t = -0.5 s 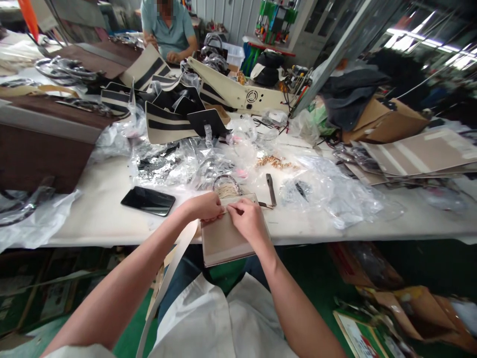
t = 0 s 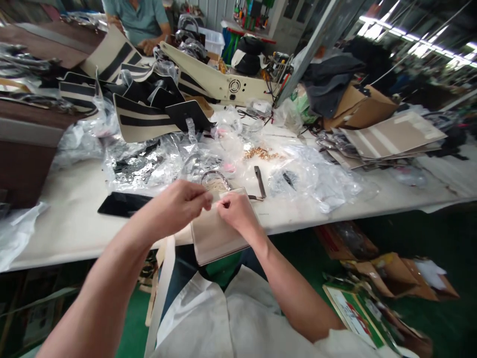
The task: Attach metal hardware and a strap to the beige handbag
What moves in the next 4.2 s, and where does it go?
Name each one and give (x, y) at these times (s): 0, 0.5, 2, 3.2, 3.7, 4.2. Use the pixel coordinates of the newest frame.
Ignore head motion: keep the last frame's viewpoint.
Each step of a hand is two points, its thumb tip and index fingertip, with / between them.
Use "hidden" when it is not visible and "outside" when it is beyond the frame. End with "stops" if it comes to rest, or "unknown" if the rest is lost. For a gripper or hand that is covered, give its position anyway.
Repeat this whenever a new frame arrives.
long beige strap strip: (167, 271) (182, 291) (201, 221) (211, 238) (230, 235) (194, 262)
left hand: (218, 202)/(208, 214) (214, 230)/(213, 247) (207, 215)/(213, 234) (214, 221)/(217, 240) unknown
right hand: (221, 205)/(222, 214) (223, 216)/(215, 205) (202, 206)/(199, 212) (204, 212)/(207, 221) (198, 211)/(201, 214) (199, 236)/(201, 226)

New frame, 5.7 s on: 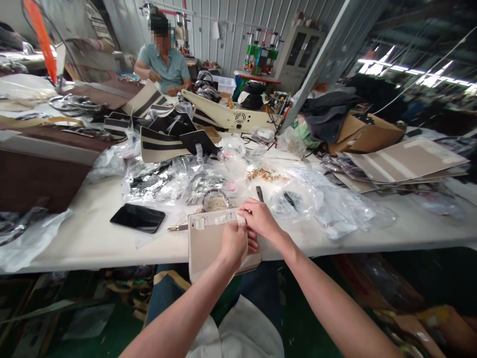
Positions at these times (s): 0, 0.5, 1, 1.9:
long beige strap strip: (242, 225) (247, 235) (251, 241) (251, 247)
left hand: (246, 222)/(253, 232) (248, 225)/(254, 228) (250, 228)/(254, 227) (263, 229)/(260, 239)
right hand: (241, 212)/(239, 217) (241, 214)/(237, 206) (242, 216)/(244, 222) (241, 217)/(246, 222)

